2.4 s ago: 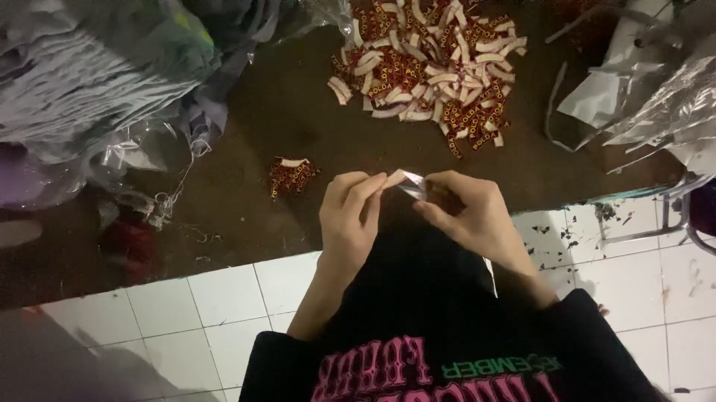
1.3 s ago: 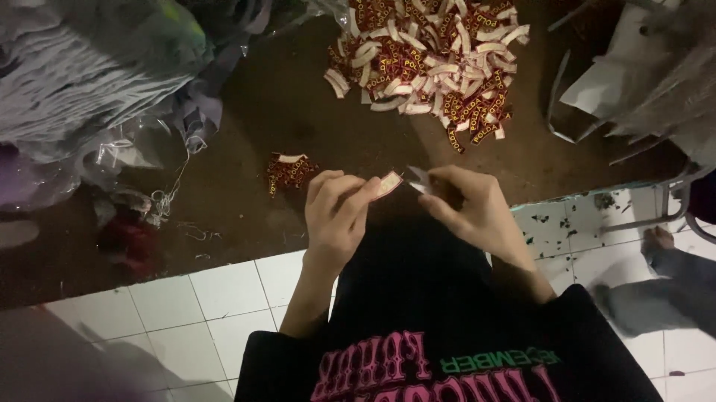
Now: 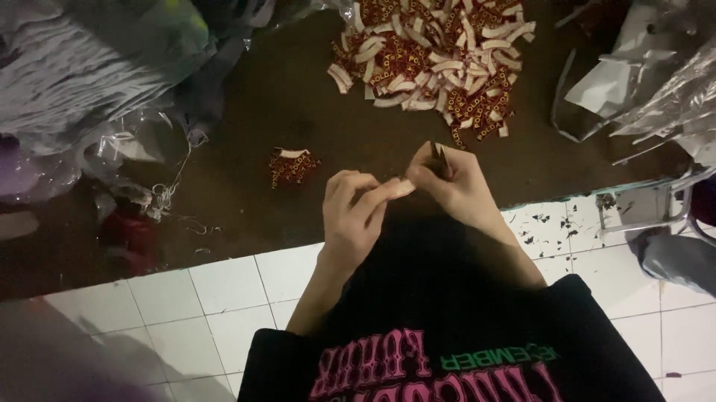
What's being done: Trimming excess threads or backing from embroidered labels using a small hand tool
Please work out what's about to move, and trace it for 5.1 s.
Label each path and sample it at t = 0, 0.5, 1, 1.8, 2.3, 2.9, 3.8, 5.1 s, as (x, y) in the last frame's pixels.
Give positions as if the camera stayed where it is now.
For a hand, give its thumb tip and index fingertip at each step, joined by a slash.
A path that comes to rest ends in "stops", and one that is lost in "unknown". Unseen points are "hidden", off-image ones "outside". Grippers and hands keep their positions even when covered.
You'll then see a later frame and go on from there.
small metal thread snips: (442, 162) (455, 149) (445, 166) (415, 184) (406, 183) (409, 183) (412, 176) (408, 183)
red embroidered POLDA label: (401, 188) (403, 193) (392, 179) (395, 166) (388, 167) (388, 169) stops
left hand: (388, 188)/(397, 188) (387, 200)/(394, 194) (377, 188)/(392, 180) (375, 179)/(382, 179) (378, 182)/(384, 184) (374, 176)/(381, 176) (366, 175)/(374, 178) (375, 177)/(380, 177)
right hand: (406, 173)/(408, 182) (430, 146)/(443, 160) (416, 170)/(415, 175) (408, 200)/(419, 177) (396, 199)/(401, 186) (400, 191)/(398, 177) (405, 190)/(407, 171) (396, 200)/(408, 179)

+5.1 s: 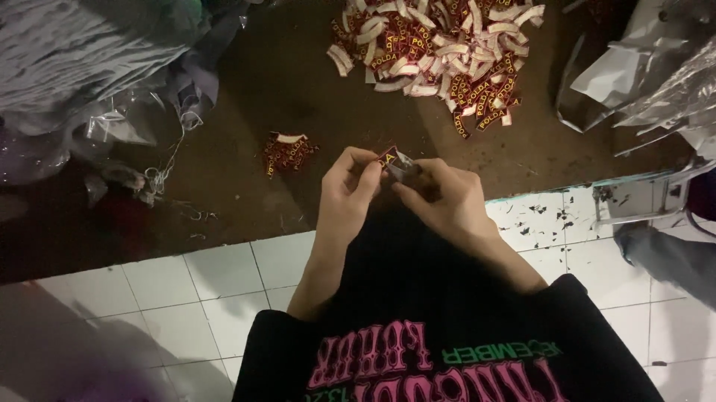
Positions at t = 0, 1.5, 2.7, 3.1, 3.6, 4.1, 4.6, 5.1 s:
small metal thread snips: (411, 172) (408, 170) (430, 152) (428, 157) (421, 190) (410, 181) (429, 161) (492, 124)
red embroidered POLDA label: (385, 159) (373, 167) (393, 159) (395, 159) (376, 154) (385, 161) (382, 154) (425, 139)
left hand: (377, 165)/(382, 165) (382, 169)/(383, 164) (387, 167)/(387, 165) (392, 169)/(392, 168) (382, 158)/(379, 152) (391, 168)/(381, 167) (386, 163)/(383, 160) (382, 174)/(389, 178)
right hand: (397, 189)/(410, 168) (400, 184)/(406, 162) (408, 156)/(408, 160) (406, 168)/(405, 179) (420, 183)/(406, 202) (413, 178)/(412, 199) (425, 156)/(417, 165) (456, 116)/(451, 125)

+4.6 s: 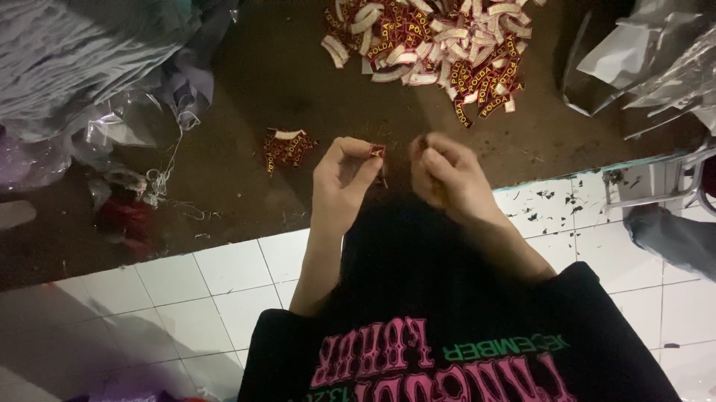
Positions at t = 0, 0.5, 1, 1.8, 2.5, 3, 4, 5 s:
small metal thread snips: (426, 156) (491, 116) (461, 166) (410, 163) (403, 165) (407, 162) stops
red embroidered POLDA label: (377, 152) (422, 134) (396, 139) (401, 146) (388, 158) (395, 142) stops
left hand: (382, 161)/(379, 158) (378, 172)/(386, 175) (372, 155)/(377, 157) (378, 160)/(383, 166) (386, 172)/(388, 176) (373, 157)/(380, 156) (369, 161)/(376, 160) (373, 162)/(379, 162)
right hand: (422, 152)/(415, 161) (453, 109)/(448, 118) (425, 164)/(438, 141) (392, 183)/(412, 158) (399, 166)/(399, 154) (393, 178)/(409, 150) (393, 179)/(407, 157) (395, 179)/(411, 157)

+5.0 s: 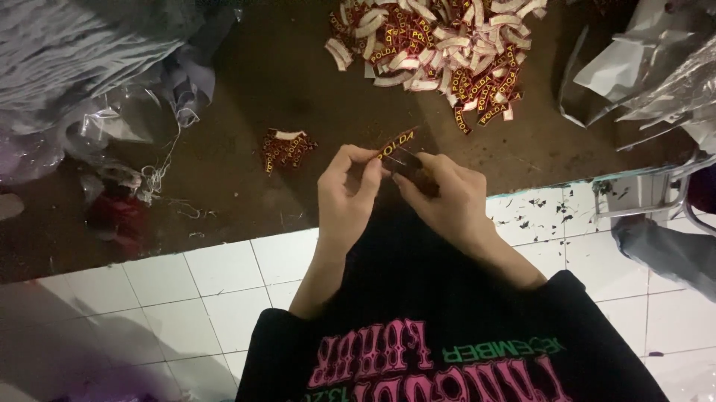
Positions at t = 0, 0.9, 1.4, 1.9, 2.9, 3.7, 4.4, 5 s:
small metal thread snips: (412, 169) (405, 168) (453, 140) (432, 158) (461, 85) (478, 133) (420, 165) (416, 163)
red embroidered POLDA label: (396, 143) (395, 144) (393, 147) (394, 165) hidden hidden hidden hidden
red embroidered POLDA label: hidden hidden hidden hidden hidden (420, 153) (400, 139) (402, 143)
left hand: (379, 163)/(384, 163) (374, 162)/(384, 165) (369, 161)/(377, 160) (390, 161)/(378, 151) (375, 147)/(368, 133) (401, 165)/(407, 163) (367, 155)/(381, 153) (375, 157)/(390, 164)
right hand: (398, 181)/(414, 159) (399, 178)/(402, 165) (420, 163)/(419, 135) (403, 163)/(415, 171) (448, 93)/(463, 98) (436, 138)/(439, 165) (406, 180)/(422, 156) (404, 173)/(408, 158)

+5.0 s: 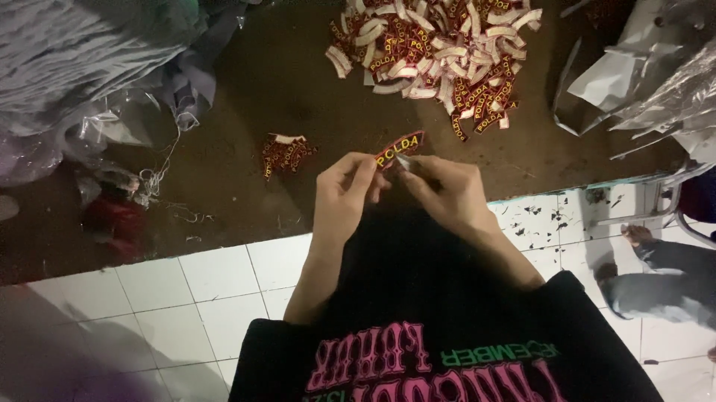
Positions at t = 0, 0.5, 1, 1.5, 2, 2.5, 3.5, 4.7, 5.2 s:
small metal thread snips: (413, 168) (408, 173) (410, 173) (411, 172) (411, 171) (413, 173) (443, 168) (416, 171) (412, 173)
red embroidered POLDA label: (399, 147) (403, 143) (402, 144) (402, 146) (402, 148) (402, 150) (404, 162) (397, 160) (394, 154)
left hand: (374, 161)/(388, 168) (376, 159)/(388, 169) (373, 160)/(386, 163) (374, 162)/(384, 162) (376, 158)/(385, 164) (375, 160)/(384, 164) (389, 163)/(399, 166) (378, 161)/(393, 164) (376, 160)/(389, 158)
right hand: (402, 177)/(405, 162) (400, 183)/(410, 170) (406, 183)/(413, 166) (406, 182)/(412, 163) (403, 182)/(410, 164) (401, 190)/(404, 168) (416, 165)/(420, 148) (410, 183)/(414, 170) (407, 187)/(414, 169)

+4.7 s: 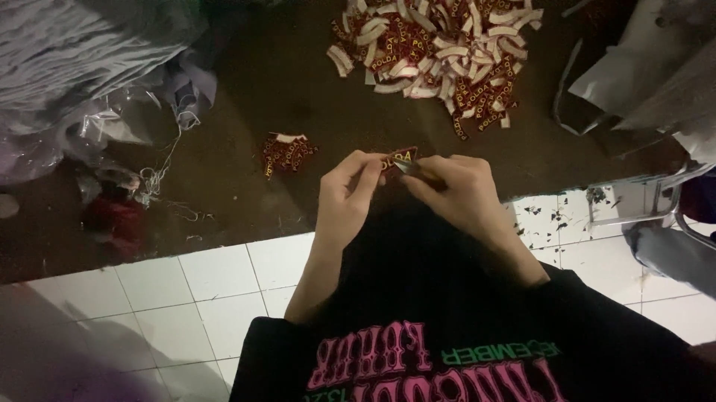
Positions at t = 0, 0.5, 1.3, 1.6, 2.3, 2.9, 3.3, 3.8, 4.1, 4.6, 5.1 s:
small metal thread snips: (416, 170) (413, 172) (411, 166) (409, 167) (436, 163) (439, 169) (412, 171) (406, 177) (405, 171) (410, 165) (410, 165)
red embroidered POLDA label: (397, 159) (395, 153) (393, 147) (392, 149) (396, 152) (382, 144) (394, 154) (371, 143) (388, 152) stops
left hand: (378, 159)/(393, 163) (377, 159)/(390, 157) (375, 156)/(383, 156) (372, 155)/(382, 159) (371, 159)/(383, 163) (369, 152)/(376, 151) (393, 166)/(394, 162) (362, 153)/(368, 157) (373, 159)/(381, 159) stops
right hand: (410, 182)/(414, 169) (407, 186)/(414, 168) (402, 174)/(408, 157) (399, 176)/(404, 162) (410, 175)/(420, 146) (417, 176)/(419, 165) (398, 171)/(405, 161) (396, 194)/(409, 165) (395, 181)/(405, 164) (399, 177)/(412, 162) (398, 181)/(415, 161)

